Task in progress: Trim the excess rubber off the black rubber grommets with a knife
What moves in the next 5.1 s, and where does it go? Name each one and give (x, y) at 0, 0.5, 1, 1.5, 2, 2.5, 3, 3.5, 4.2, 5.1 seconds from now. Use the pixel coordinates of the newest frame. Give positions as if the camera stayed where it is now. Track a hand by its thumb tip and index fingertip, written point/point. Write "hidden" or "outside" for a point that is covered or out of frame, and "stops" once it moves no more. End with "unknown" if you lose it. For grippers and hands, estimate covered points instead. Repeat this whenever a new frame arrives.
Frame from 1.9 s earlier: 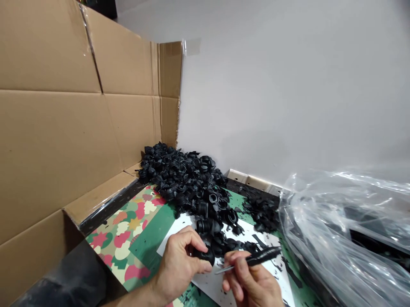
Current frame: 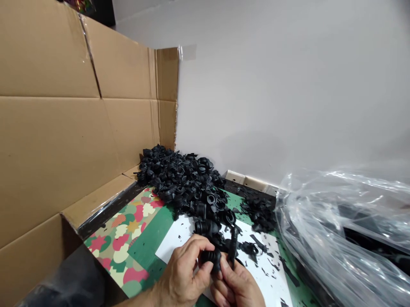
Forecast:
black-handled trimming knife: (232, 257) (228, 260) (219, 265) (211, 270) (240, 269) (216, 278) (240, 264) (239, 263) (231, 264) (231, 262)
black ribbed rubber grommet: (210, 259) (204, 265) (203, 268) (201, 270) (202, 270) (203, 274) (203, 270) (204, 266) (206, 263) (206, 262)
left hand: (205, 263)/(215, 254) (202, 257)/(208, 262) (201, 260)/(210, 269) (199, 259)/(204, 273) (201, 264)/(206, 269) (205, 263)/(206, 275) (202, 265)/(206, 270) (203, 264)/(207, 261) (206, 261)/(211, 253) (205, 254)/(205, 252)
right hand: (220, 255)/(221, 274) (214, 255)/(212, 264) unknown

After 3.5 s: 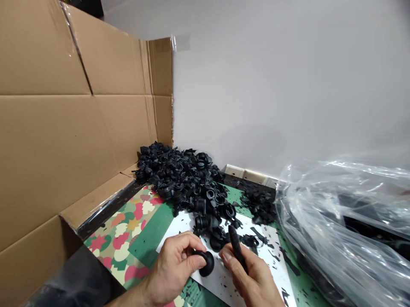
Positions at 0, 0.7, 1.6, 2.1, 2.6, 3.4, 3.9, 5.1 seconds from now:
black-handled trimming knife: (240, 257) (231, 258) (231, 256) (228, 257) (238, 264) (226, 261) (258, 252) (264, 258)
black ribbed rubber grommet: (204, 262) (207, 258) (206, 258) (204, 258) (204, 259) (202, 265) (209, 242) (225, 254)
left hand: (203, 260)/(207, 256) (206, 257)/(210, 248) (204, 250)/(205, 248) (200, 250)/(206, 252) (200, 248)/(209, 256) (199, 253)/(210, 265) (207, 236)/(210, 239) (226, 241)/(230, 250)
right hand: (223, 248)/(223, 261) (214, 250)/(214, 269) (214, 250)/(213, 267) (212, 252)/(213, 267) (218, 251)/(216, 259) (213, 256)/(215, 270) (240, 245)/(240, 256) (240, 243)/(237, 258)

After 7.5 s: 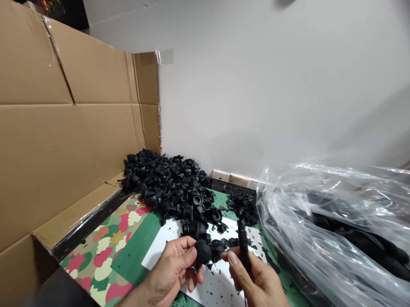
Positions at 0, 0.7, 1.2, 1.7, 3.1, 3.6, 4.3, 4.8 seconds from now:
black-handled trimming knife: hidden (249, 261) (251, 263) (239, 272) (226, 271) (279, 250) (230, 270) (230, 265)
black ribbed rubber grommet: (202, 252) (201, 258) (196, 260) (202, 270) (198, 265) (195, 263) (198, 251) (204, 263)
left hand: (203, 245)/(200, 255) (212, 276)/(198, 268) (199, 279)/(194, 273) (204, 277)/(202, 272) (203, 284)/(213, 262) (205, 277)/(203, 259) (194, 233)/(192, 251) (216, 278)/(208, 248)

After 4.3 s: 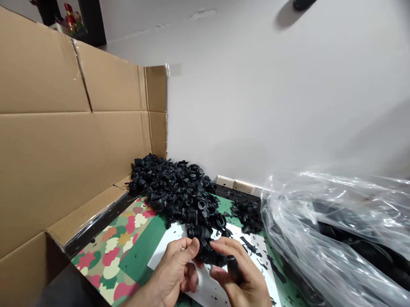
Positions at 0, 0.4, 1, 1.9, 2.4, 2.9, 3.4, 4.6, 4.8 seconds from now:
black-handled trimming knife: (235, 272) (235, 267) (285, 245) (263, 255) (243, 268) (236, 270) (260, 260) (248, 256) (226, 263)
black ribbed rubber grommet: (204, 252) (210, 264) (206, 282) outside (205, 260) (208, 272) (201, 260) (200, 257) (204, 260)
left hand: (200, 234)/(197, 253) (221, 279)/(213, 250) (216, 303)/(212, 291) outside/(226, 296) (214, 274)/(210, 248) (216, 279)/(220, 270) (202, 257)/(208, 248) (201, 253)/(204, 246) (204, 256)/(207, 247)
right hand: (216, 261)/(212, 250) (220, 255)/(221, 266) (259, 232)/(255, 241) (247, 246)/(246, 256) (221, 250)/(220, 265) (224, 260)/(229, 277) (252, 250)/(248, 251) (234, 247)/(226, 257) (213, 251)/(205, 257)

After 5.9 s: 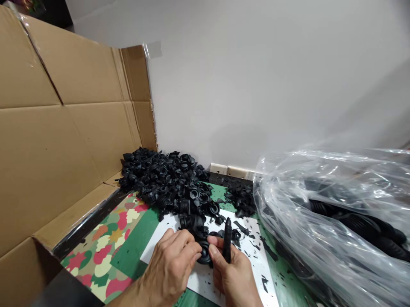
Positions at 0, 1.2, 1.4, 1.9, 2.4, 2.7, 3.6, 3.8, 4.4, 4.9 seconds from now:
left hand: (193, 248)/(203, 257) (198, 246)/(201, 257) (198, 249)/(200, 262) (196, 243)/(200, 255) (177, 245)/(182, 236) (190, 246)/(192, 244) (194, 253)/(198, 266) (195, 254)/(201, 265) (181, 230)/(175, 247) (187, 250)/(191, 243)

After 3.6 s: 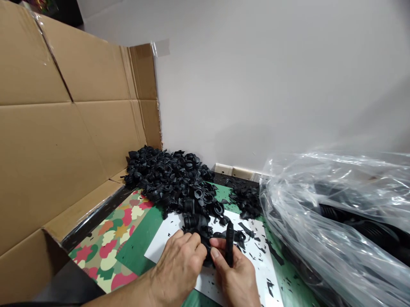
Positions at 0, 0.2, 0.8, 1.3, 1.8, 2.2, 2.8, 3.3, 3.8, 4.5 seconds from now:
black-handled trimming knife: (229, 253) (230, 254) (233, 252) (231, 253) (228, 253) (231, 253) (231, 251) (229, 252) (227, 253) (253, 248)
black ribbed rubber grommet: (208, 254) (208, 255) (210, 253) (207, 255) (206, 255) (209, 255) (209, 256) (206, 256) (201, 255) (197, 253)
left hand: (198, 251)/(202, 264) (199, 252)/(205, 263) (185, 227)/(179, 244) (192, 247)/(195, 241) (194, 252)/(201, 263) (197, 256)/(204, 268) (190, 228)/(183, 243) (195, 250)/(200, 245) (204, 260)/(204, 245) (203, 261)/(200, 243)
right hand: (212, 245)/(212, 242) (214, 247)/(213, 244) (216, 243)/(216, 242) (212, 245)/(212, 244) (210, 245)/(211, 242) (212, 243)/(213, 242) (214, 245)/(214, 242) (210, 245)/(211, 243) (211, 244)/(210, 246) (235, 248)/(235, 245)

